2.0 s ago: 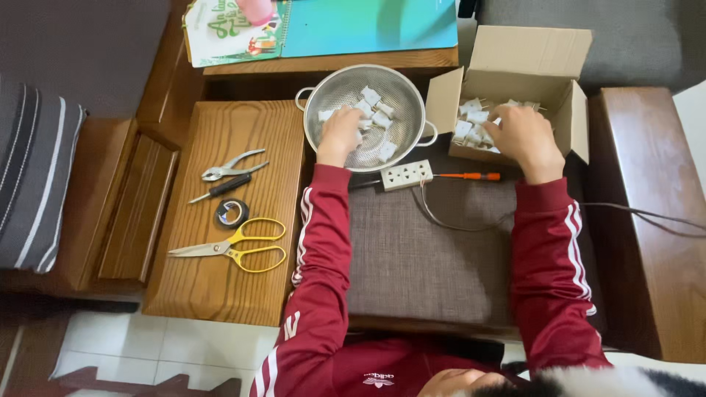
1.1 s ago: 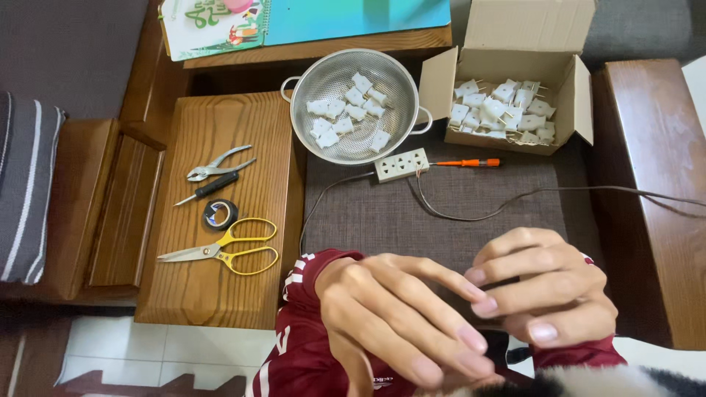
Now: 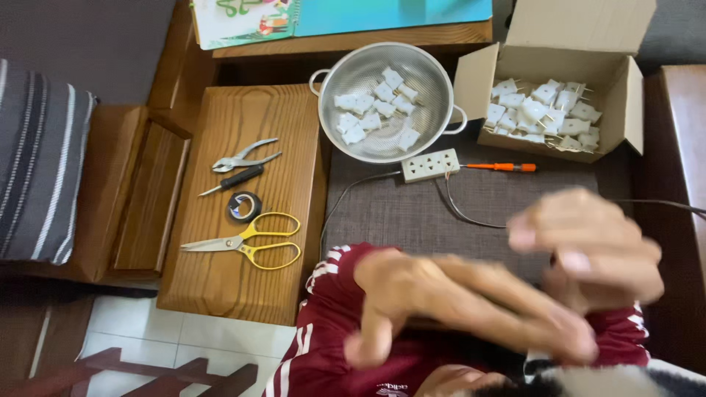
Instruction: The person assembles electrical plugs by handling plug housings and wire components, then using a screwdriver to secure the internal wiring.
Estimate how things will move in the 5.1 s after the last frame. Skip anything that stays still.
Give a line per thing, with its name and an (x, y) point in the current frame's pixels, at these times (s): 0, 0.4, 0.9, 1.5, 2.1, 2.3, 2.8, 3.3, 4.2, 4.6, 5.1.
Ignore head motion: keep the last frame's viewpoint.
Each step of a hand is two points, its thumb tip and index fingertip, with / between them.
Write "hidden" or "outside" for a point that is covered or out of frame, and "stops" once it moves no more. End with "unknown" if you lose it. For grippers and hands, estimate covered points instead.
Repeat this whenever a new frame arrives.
orange screwdriver: (501, 167) (501, 167) (501, 167) (501, 167) (501, 167) (501, 167) (501, 167) (501, 167) (493, 159) (533, 82) (544, 80)
gray electrical wire: (496, 226) (496, 226) (496, 221) (517, 179) (521, 191) (518, 203) (510, 220) stops
white plug housing: (407, 138) (407, 138) (407, 138) (407, 138) (407, 138) (407, 138) (407, 138) (407, 138) (367, 49) (361, 63) (373, 98)
left hand: (351, 367)/(520, 346) (384, 77)/(393, 30) (446, 105)/(460, 84) (465, 134)/(454, 152) (479, 128)/(482, 127) (483, 149)/(485, 146) (468, 178)/(470, 180) (398, 131)/(403, 117) (365, 55)/(357, 37) (357, 66)/(351, 51) (368, 95)/(376, 93)
right hand: (557, 284)/(567, 258) (542, 93)/(534, 102) (462, 161)/(457, 160) (482, 134)/(483, 130) (487, 124)/(485, 119) (486, 135)/(483, 124) (481, 155)/(479, 156) (487, 140)/(482, 136) (497, 154)/(503, 163) (528, 94)/(517, 85) (519, 94)/(517, 77)

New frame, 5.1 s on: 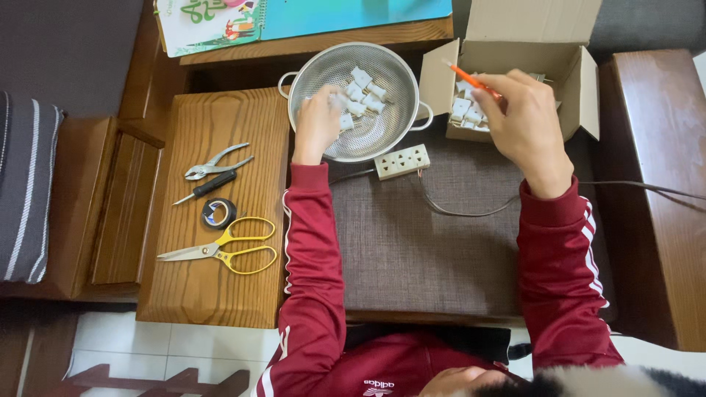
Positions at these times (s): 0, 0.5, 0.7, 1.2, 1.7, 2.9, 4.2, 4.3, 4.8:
orange screwdriver: (477, 84) (491, 105) (503, 88) (481, 112) (482, 115) (483, 110) (485, 116) (485, 112) (488, 119)
white plug housing: (338, 103) (365, 79) (390, 84) (415, 98) (423, 101) (424, 99) (424, 102) (424, 102) (429, 114)
left hand: (336, 98)/(344, 96) (367, 82)/(357, 53) (393, 92)/(387, 62) (417, 108)/(409, 72) (423, 108)/(422, 77) (429, 117)/(421, 88) (430, 115)/(422, 86) (431, 116)/(422, 86) (430, 117)/(432, 92)
right hand: (476, 92)/(473, 76) (484, 106)/(489, 98) (511, 94)/(504, 82) (482, 118)/(490, 109) (488, 113)/(489, 109) (493, 112)/(494, 107) (510, 108)/(508, 87) (498, 112)/(512, 85) (504, 117)/(506, 102)

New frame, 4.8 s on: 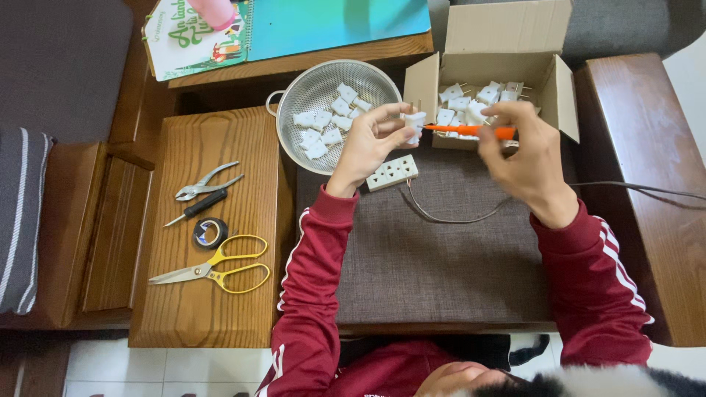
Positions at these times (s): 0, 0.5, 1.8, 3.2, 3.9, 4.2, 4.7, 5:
orange screwdriver: (469, 130) (470, 137) (501, 96) (467, 167) stops
white plug housing: (413, 127) (415, 129) (439, 180) (433, 191) (432, 163) (437, 144) (434, 160) (424, 172)
left hand: (414, 129)/(414, 106) (413, 130)/(416, 108) (437, 189)/(445, 175) (409, 193)/(414, 190) (412, 151)/(422, 145) (432, 145)/(437, 133) (433, 153)/(442, 143) (428, 170)/(435, 167)
right hand: (484, 127)/(485, 113) (476, 137)/(481, 130) (526, 100)/(516, 89) (472, 170)/(471, 158) (443, 162)/(439, 154) (446, 144)/(439, 127) (447, 156)/(447, 152) (461, 181)/(466, 181)

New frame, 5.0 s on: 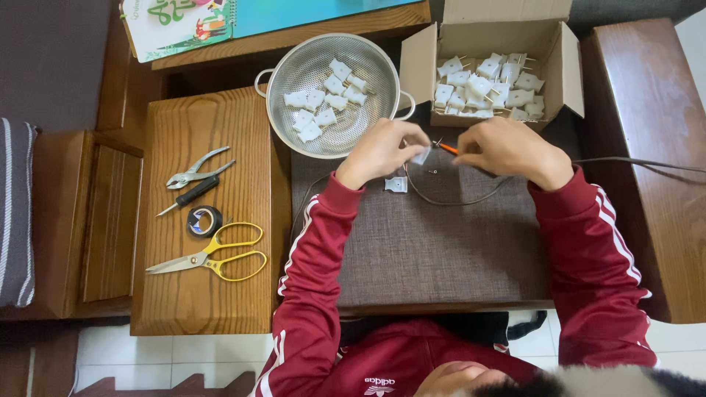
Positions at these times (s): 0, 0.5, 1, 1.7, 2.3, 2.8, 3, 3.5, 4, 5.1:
orange screwdriver: (455, 151) (455, 151) (455, 151) (455, 151) (455, 151) (455, 151) (455, 151) (455, 151) (457, 153) (456, 121)
white plug housing: (420, 154) (410, 171) (412, 208) (408, 200) stops
brass plug pin: (438, 142) (438, 142) (438, 145) hidden hidden (440, 131) (439, 132) (409, 110) hidden (385, 87)
brass plug pin: (445, 160) (460, 174) stops
left hand: (425, 152)/(432, 149) (409, 162)/(421, 165) (418, 207)/(424, 206) (433, 177)/(429, 174) (418, 125)/(425, 122) (435, 131)/(441, 130) (433, 133)/(438, 130) (407, 106)/(411, 97) (380, 90)/(383, 78) (388, 100)/(389, 89)
right hand: (459, 162)/(464, 163) (454, 146)/(451, 141) (446, 151)/(448, 147) (468, 162)/(469, 159) (463, 185)/(468, 186) (449, 137)/(445, 127) (446, 140)/(441, 131) (460, 150)/(470, 145) (463, 158)/(479, 150) (487, 94)/(493, 86)

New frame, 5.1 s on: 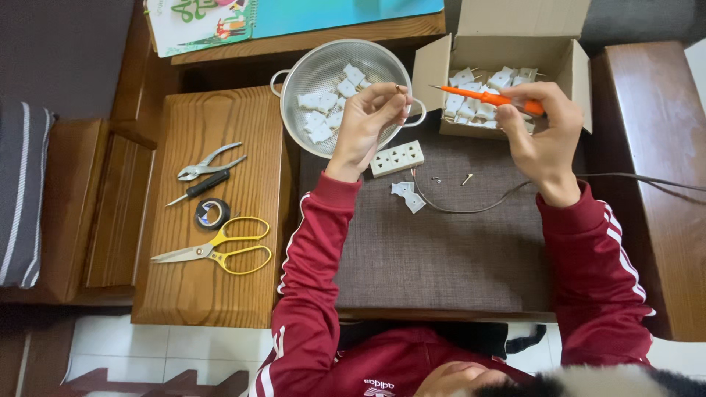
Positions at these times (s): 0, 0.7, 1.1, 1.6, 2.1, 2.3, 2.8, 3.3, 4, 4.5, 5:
orange screwdriver: (489, 98) (484, 106) (482, 109) (481, 113) (482, 109) (477, 109) (482, 109) (487, 112) stops
brass plug pin: (402, 88) (419, 102) (419, 103) (417, 104) (417, 102) (418, 101) (419, 102) (421, 104) stops
left hand: (403, 102)/(405, 91) (412, 110)/(414, 99) (415, 106)/(415, 93) (414, 105)/(414, 96) (411, 104)/(413, 96) (413, 103)/(414, 94) (414, 103)/(416, 95) (416, 104)/(418, 96) (419, 106)/(421, 99) (419, 106)/(420, 90) (421, 106)/(422, 84)
right hand: (501, 100)/(507, 93) (499, 105)/(496, 103) (485, 110)/(486, 105) (487, 110)/(482, 111) (489, 107)/(499, 76) (506, 104)/(490, 94) (492, 109)/(501, 93) (505, 104)/(497, 94) (507, 106)/(511, 98) (502, 108)/(503, 102) (496, 107)/(507, 99)

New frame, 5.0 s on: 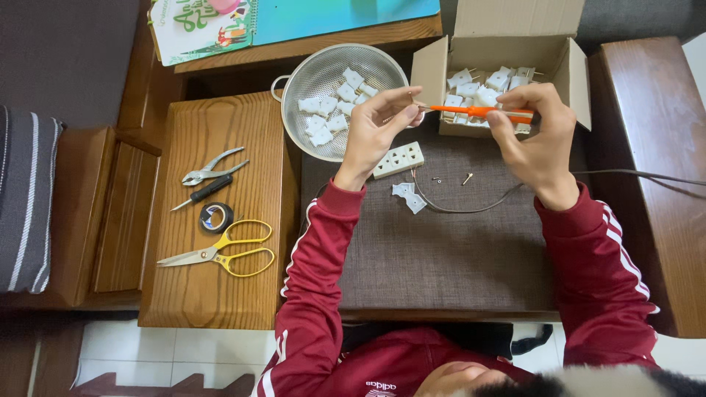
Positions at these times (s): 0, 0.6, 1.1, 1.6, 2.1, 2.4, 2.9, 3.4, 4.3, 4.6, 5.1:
orange screwdriver: (478, 111) (481, 108) (492, 100) (488, 101) (485, 109) (481, 111) (477, 112) (477, 111) (472, 112) (467, 120) (472, 148)
brass plug pin: (421, 107) (422, 108) (399, 92) (406, 95) (410, 100) (413, 101) (418, 108) (420, 108) (415, 105) (397, 93) (387, 83)
left hand: (417, 108)/(418, 87) (415, 108)/(418, 97) (398, 103)/(402, 78) (397, 104)/(407, 83) (407, 109)/(408, 80) (412, 111)/(412, 84) (416, 113)/(415, 93) (416, 108)/(414, 91) (411, 104)/(411, 90) (395, 96)/(394, 82) (389, 93)/(388, 71)
right hand: (491, 107)/(502, 99) (499, 99)/(497, 98) (512, 94)/(511, 96) (509, 96)/(508, 97) (507, 102)/(506, 104) (502, 104)/(502, 106) (485, 110)/(496, 107) (486, 106)/(498, 99) (483, 112)/(482, 105) (475, 115)/(494, 146) (475, 155)/(493, 151)

